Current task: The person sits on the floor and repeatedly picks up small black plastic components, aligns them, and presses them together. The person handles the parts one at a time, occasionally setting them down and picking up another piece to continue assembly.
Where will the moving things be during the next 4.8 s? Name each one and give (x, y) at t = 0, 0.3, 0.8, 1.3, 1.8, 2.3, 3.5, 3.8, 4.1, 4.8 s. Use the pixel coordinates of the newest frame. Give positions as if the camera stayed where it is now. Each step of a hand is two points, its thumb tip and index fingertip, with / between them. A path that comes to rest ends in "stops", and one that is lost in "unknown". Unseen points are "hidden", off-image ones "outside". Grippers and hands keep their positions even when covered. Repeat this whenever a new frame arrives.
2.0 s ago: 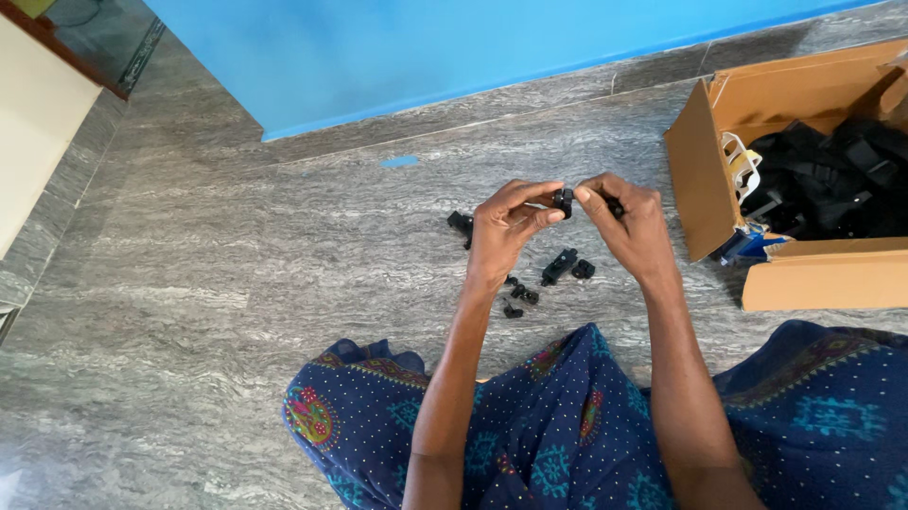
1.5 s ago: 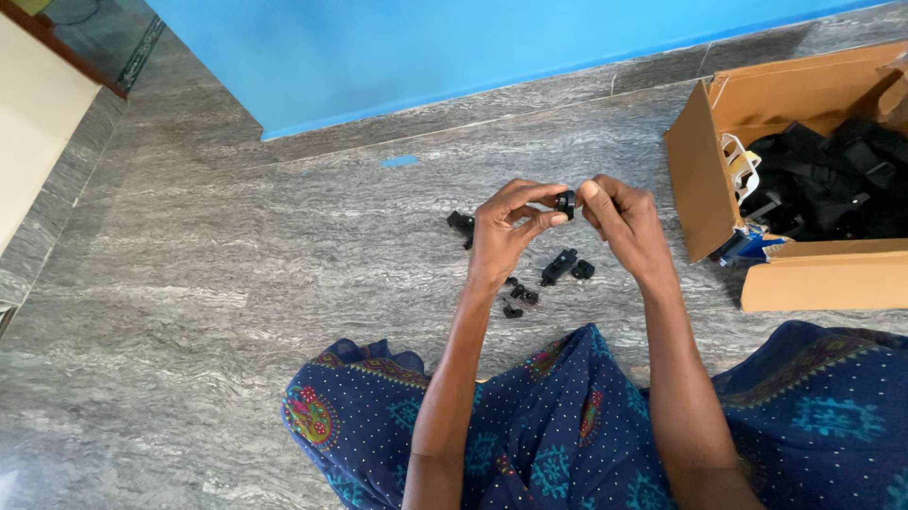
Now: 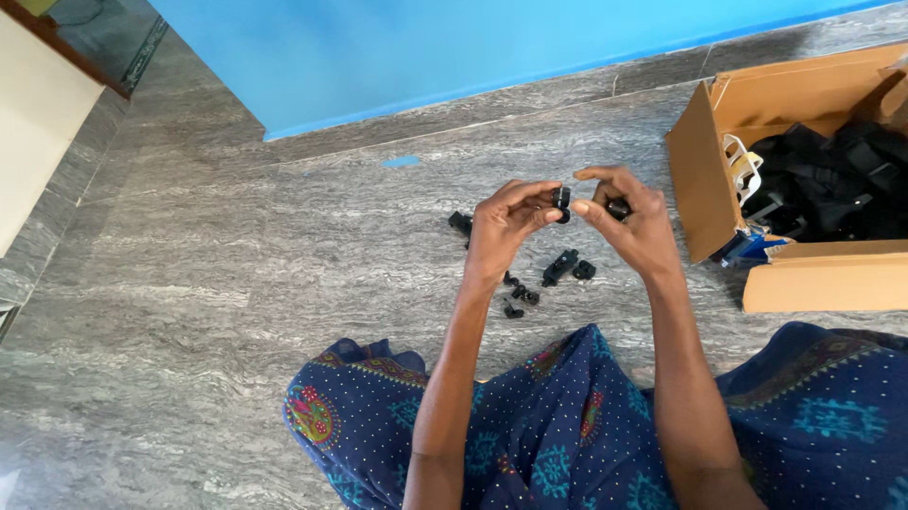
small black plastic mount piece: (617, 208) (610, 209) (607, 211) (606, 210) (608, 208) (604, 209) (602, 210) (604, 206) (597, 213) (606, 206)
right hand: (573, 205)/(581, 177) (575, 196)/(577, 201) (567, 205)/(571, 197) (563, 201)/(571, 200) (568, 195)/(572, 196) (571, 194)/(573, 209) (562, 212)/(568, 189) (573, 185)/(579, 216) (559, 211)/(563, 199) (572, 188)/(572, 205)

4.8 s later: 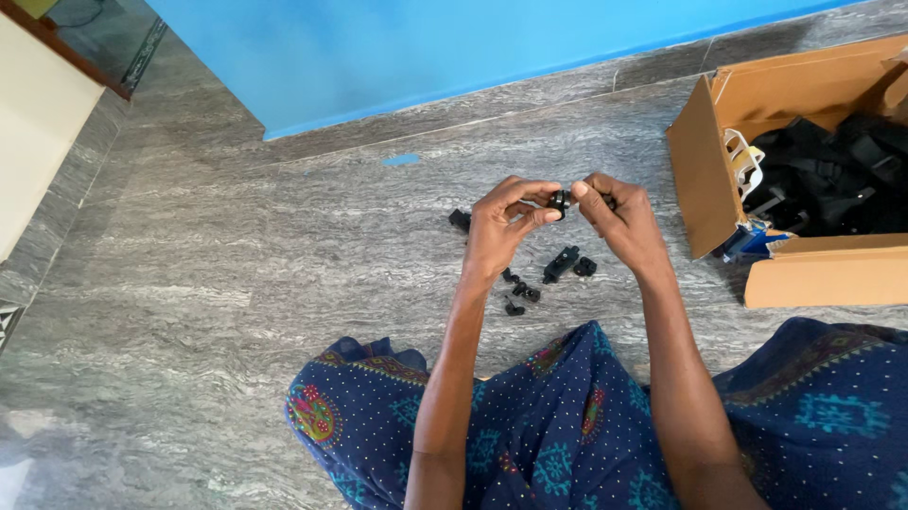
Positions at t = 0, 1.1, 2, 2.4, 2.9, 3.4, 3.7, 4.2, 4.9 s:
right hand: (574, 185)/(574, 202) (581, 191)/(578, 189) (576, 189)/(582, 220) (582, 178)/(579, 214) (574, 186)/(564, 185) (569, 198)/(567, 190) (578, 182)/(569, 201) (576, 186)/(568, 202) (567, 202)/(571, 191)

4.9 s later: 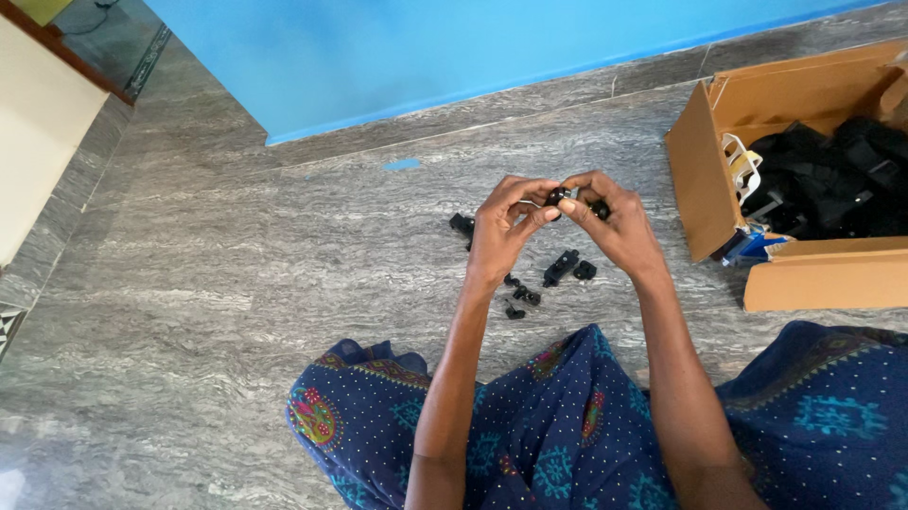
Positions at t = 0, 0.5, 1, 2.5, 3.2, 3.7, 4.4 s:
right hand: (564, 204)/(568, 193) (558, 209)/(564, 197) (581, 184)/(572, 197) (578, 188)/(568, 199) (565, 202)/(565, 199) (566, 197)/(565, 205) (576, 188)/(564, 197)

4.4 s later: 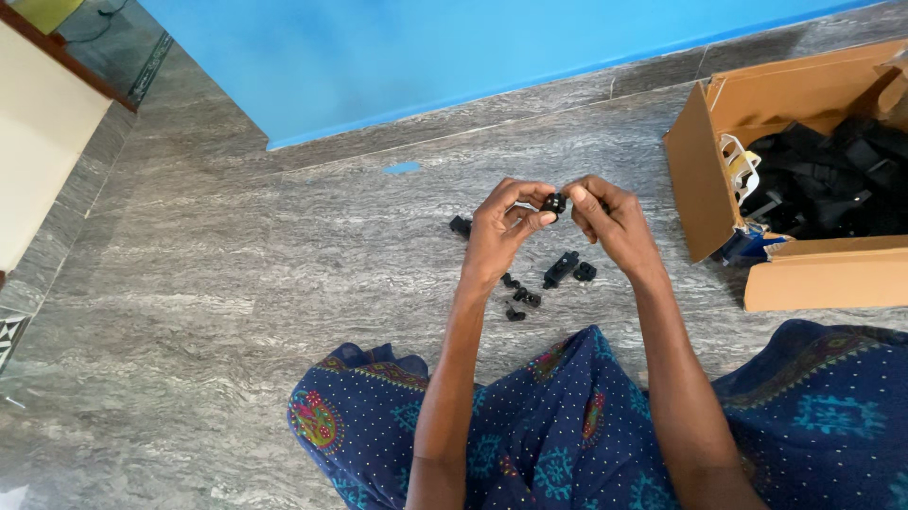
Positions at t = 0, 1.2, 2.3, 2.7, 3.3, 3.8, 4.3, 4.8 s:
small black plastic mount piece: (555, 204) (559, 209) (558, 200) (555, 201) (545, 195) (567, 197) (574, 212) (578, 171)
right hand: (574, 190)/(563, 199) (563, 213)/(569, 210) (571, 209)/(572, 195) (566, 210)/(569, 195) (565, 201)/(558, 186) (577, 205)/(574, 188) (583, 215)/(582, 199) (605, 165)/(581, 174)

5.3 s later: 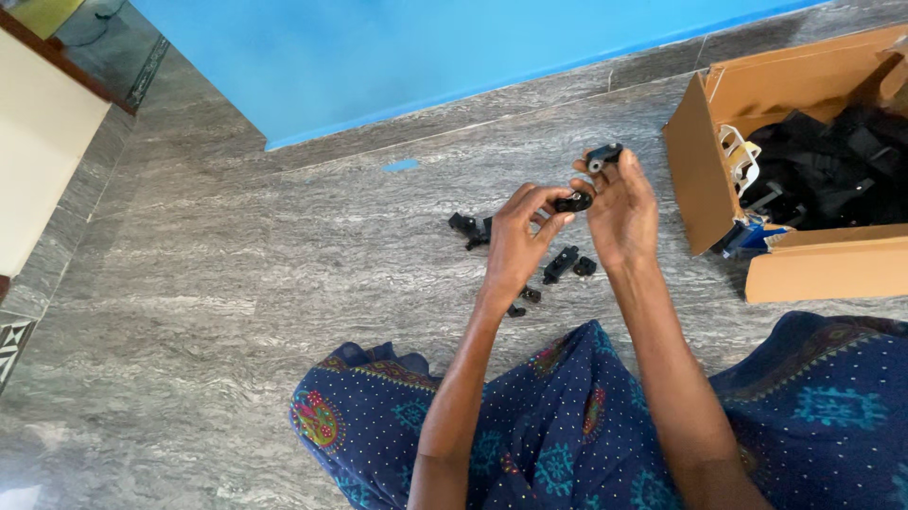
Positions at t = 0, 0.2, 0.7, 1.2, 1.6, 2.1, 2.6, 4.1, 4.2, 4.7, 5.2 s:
small black plastic mount piece: (603, 156) (623, 152) (577, 209) (582, 198) (581, 198) (591, 199) (596, 198) (591, 215) (592, 213) (597, 215) (599, 218)
small black plastic mount piece: (572, 203) (564, 201) (542, 192) (543, 192) (541, 190) (542, 184) (546, 187) (546, 201) stops
left hand: (573, 218)/(568, 193) (562, 214)/(558, 192) (538, 205)/(537, 184) (535, 206)/(541, 187) (534, 203)/(535, 184) (542, 202)/(532, 176) (549, 203)/(540, 173) (532, 208)/(521, 188) (532, 206)/(524, 188) (539, 208)/(537, 190) (535, 205)/(538, 193)
right hand: (632, 154)/(607, 155) (648, 153)/(635, 146) (566, 182)/(555, 180) (560, 192)/(551, 187) (553, 196)/(549, 187) (560, 193)/(554, 184) (563, 186)/(563, 189) (536, 220)/(542, 186) (536, 221)/(544, 187) (544, 216)/(551, 182) (549, 218)/(554, 188)

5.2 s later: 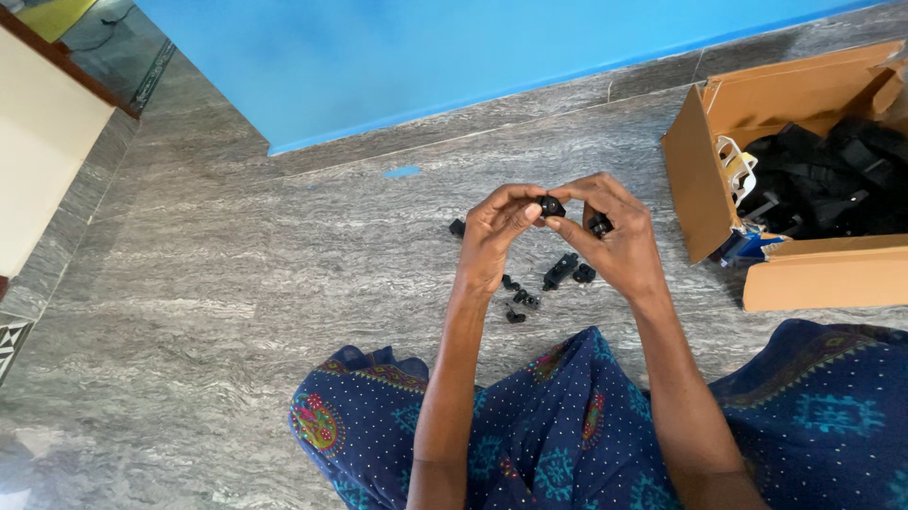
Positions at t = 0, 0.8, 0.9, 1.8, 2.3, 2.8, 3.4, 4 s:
left hand: (537, 211)/(540, 199) (545, 213)/(546, 189) (544, 212)/(547, 193) (549, 208)/(547, 191) (551, 218)/(550, 190) (554, 214)/(553, 183) (551, 213)/(548, 190) (555, 219)/(550, 187)
right hand: (550, 224)/(555, 194) (556, 217)/(561, 193) (556, 218)/(561, 194) (552, 222)/(559, 191) (553, 225)/(556, 186) (567, 210)/(564, 193) (556, 216)/(561, 189) (560, 217)/(558, 194)

